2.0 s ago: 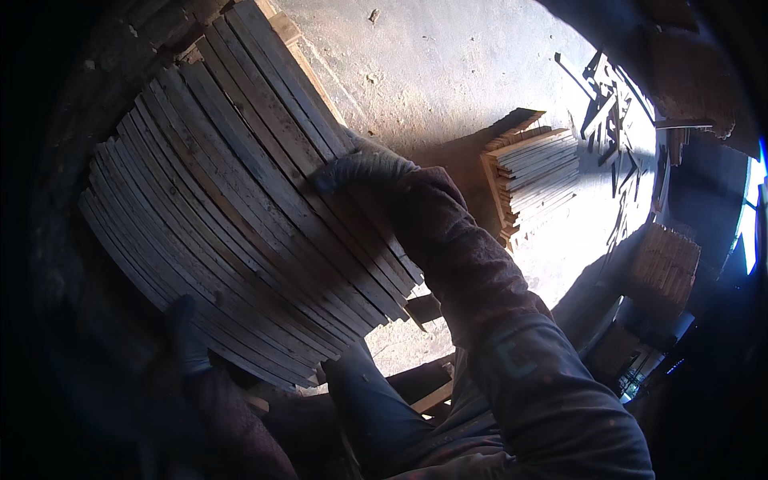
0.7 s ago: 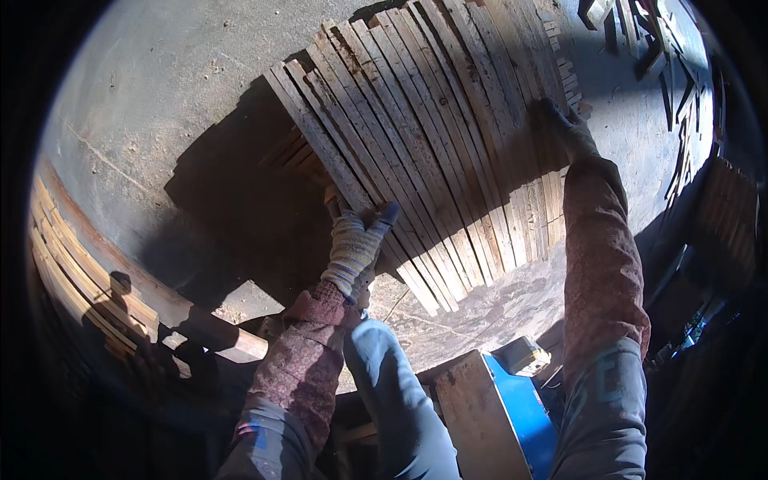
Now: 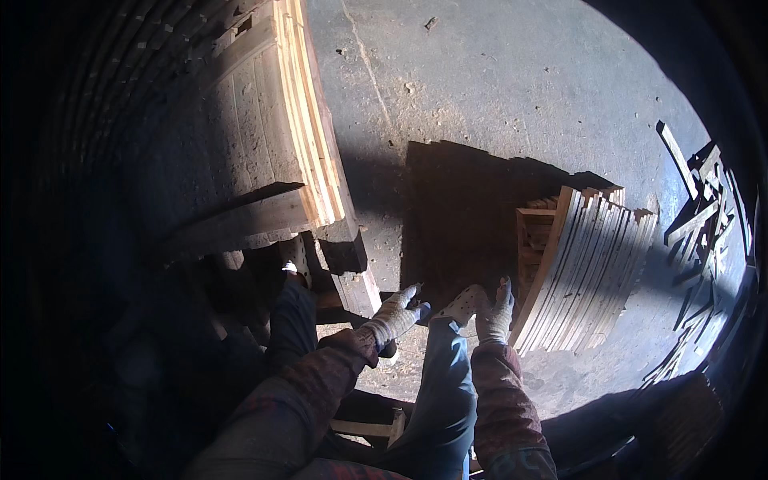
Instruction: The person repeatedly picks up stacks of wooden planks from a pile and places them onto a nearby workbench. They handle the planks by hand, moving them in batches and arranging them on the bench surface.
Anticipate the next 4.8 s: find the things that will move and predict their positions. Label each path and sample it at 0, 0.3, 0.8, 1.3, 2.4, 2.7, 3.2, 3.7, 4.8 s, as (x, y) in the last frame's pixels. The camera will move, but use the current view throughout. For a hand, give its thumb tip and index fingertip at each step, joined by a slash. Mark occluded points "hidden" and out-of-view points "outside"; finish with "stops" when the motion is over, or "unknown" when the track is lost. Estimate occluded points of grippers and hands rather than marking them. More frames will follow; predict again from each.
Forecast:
single brown wooden plank: (545, 266) (545, 266) (545, 266) (545, 266) (668, 335) (712, 316) hidden hidden hidden
bundle of wooden planks: (234, 224) (234, 224) (234, 224) (234, 224) (234, 224) (234, 224) (234, 224) (234, 224) (168, 255)
small stack of wooden slats: hidden (201, 97) (201, 97) (201, 97) (201, 97) (201, 97) (201, 97) (201, 97) (189, 110)
left hand: (428, 307)/(417, 287) (283, 278)/(270, 253) (270, 270)/(257, 242) (561, 232)/(569, 204) (538, 246)/(521, 244) (557, 277)/(527, 268) (389, 265)/(384, 251) (245, 271)/(246, 270) (176, 246)/(171, 261)
right hand: (479, 292)/(509, 277) (328, 221)/(348, 186) (479, 304)/(497, 303) (518, 353)/(513, 358) (631, 408)/(633, 407) (650, 389)/(651, 388) (473, 322)/(498, 287) (248, 274)/(224, 217) (200, 99)/(179, 79)

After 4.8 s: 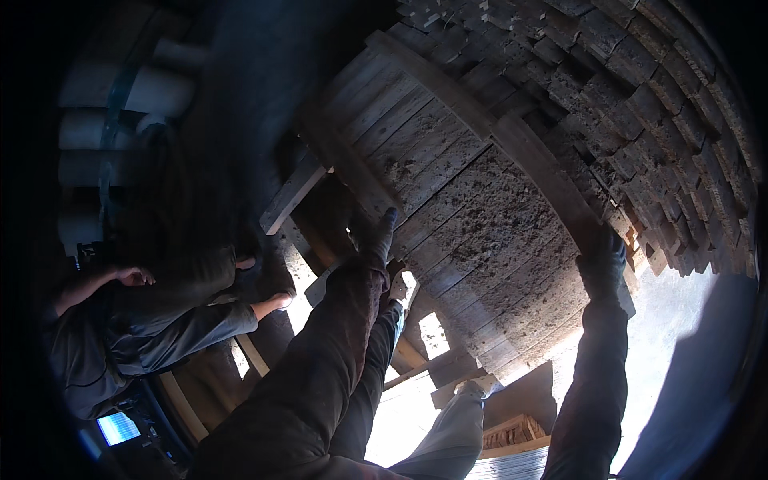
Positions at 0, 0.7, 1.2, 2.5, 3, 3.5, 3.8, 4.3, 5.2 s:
bundle of wooden planks: (350, 168) (336, 172) (323, 166) (383, 163) (355, 152) (355, 159) (383, 164) (383, 160) (355, 123)
small stack of wooden slats: (546, 174) (453, 116) (459, 90) hidden hidden hidden hidden hidden hidden
small stack of dusty planks: hidden hidden hidden (567, 297) (558, 341) (551, 328) (551, 306) (446, 172) hidden
left hand: (394, 214)/(362, 200) (356, 202)/(329, 189) (299, 196)/(314, 183) (411, 187)/(376, 147) (359, 197)/(362, 184) (362, 201)/(356, 192) (388, 207)/(375, 169) (368, 169)/(349, 126) (356, 165)/(347, 138)
right hand: (584, 258)/(605, 225) (476, 170)/(496, 133) (454, 101)/(479, 75) (543, 312)/(561, 319) (549, 358)/(550, 352) (541, 339)/(542, 329) (542, 319)/(546, 306) (439, 175)/(467, 172) (529, 267)/(552, 278)

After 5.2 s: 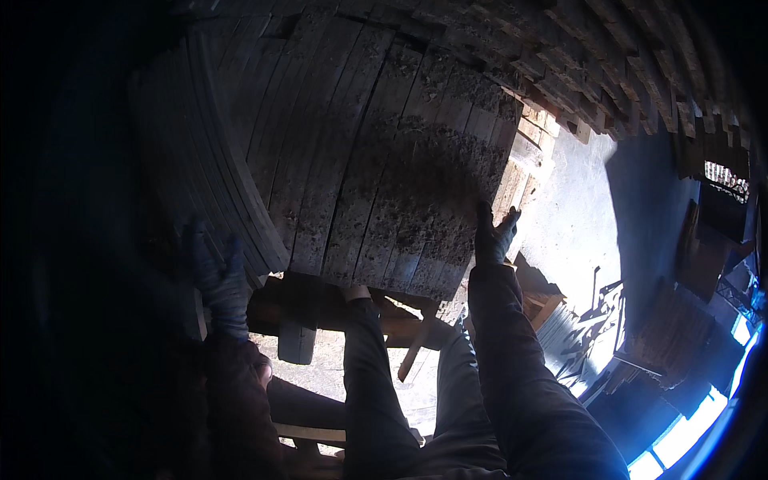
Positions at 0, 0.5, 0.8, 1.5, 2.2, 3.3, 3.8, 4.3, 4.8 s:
bundle of wooden planks: (204, 168) (204, 168) (204, 168) (204, 168) (204, 168) (231, 177) (231, 160) (230, 171) (271, 231)
small stack of dusty planks: (480, 198) (472, 187) (478, 219) (505, 205) (443, 220) hidden hidden hidden hidden
few dirt-crusted planks: (318, 150) (318, 150) (318, 150) (348, 178) (259, 202) hidden hidden hidden hidden
single wooden slat: hidden hidden hidden (450, 263) (450, 263) (423, 262) (307, 113) hidden hidden
left hand: (241, 239)/(208, 219) (333, 266)/(328, 263) (378, 280)/(345, 261) (385, 226)/(379, 210) (281, 309)/(254, 272) (170, 234)/(176, 215) (155, 235)/(167, 215) (159, 234)/(182, 214) (198, 314)/(199, 300)
right hand: (473, 204)/(498, 199) (463, 212)/(459, 202) (478, 237)/(470, 229) (478, 255)/(523, 228) (447, 280)/(484, 242) (468, 281)/(475, 254) (311, 106)/(315, 95) (272, 142)/(293, 114) (338, 256)/(349, 194)

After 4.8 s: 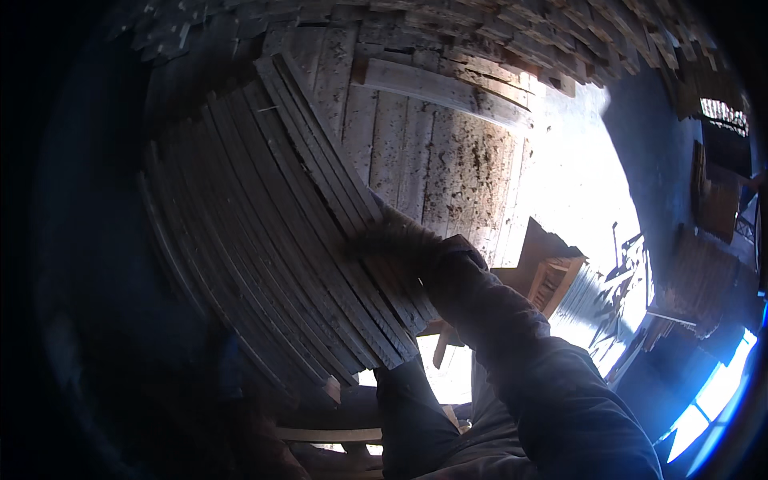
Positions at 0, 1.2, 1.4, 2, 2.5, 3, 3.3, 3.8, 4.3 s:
bundle of wooden planks: (282, 234) (579, 324) (569, 317) (589, 305) stops
pale wooden slats: (444, 92) (444, 92) (444, 92) (444, 92) (444, 92) (454, 90) (459, 223) (467, 210) (454, 173)
long wooden slat: hidden hidden hidden (356, 144) (356, 144) (356, 144) (348, 152) (410, 184) hidden
left hand: (225, 330)/(224, 317) (586, 306)/(587, 291) (578, 299)/(583, 281) (546, 308)/(549, 286) (357, 213)/(321, 187) (348, 177)/(313, 144) (330, 184)/(294, 152) (395, 218)/(372, 201) (460, 223)/(448, 204)
right hand: (348, 245)/(350, 186) (565, 351)/(558, 347) (548, 337)/(541, 338) (548, 325)/(558, 323) (503, 189)/(527, 152) (493, 122)/(499, 91) (489, 225)/(487, 201) (520, 263)/(519, 228) (476, 205)/(490, 189)

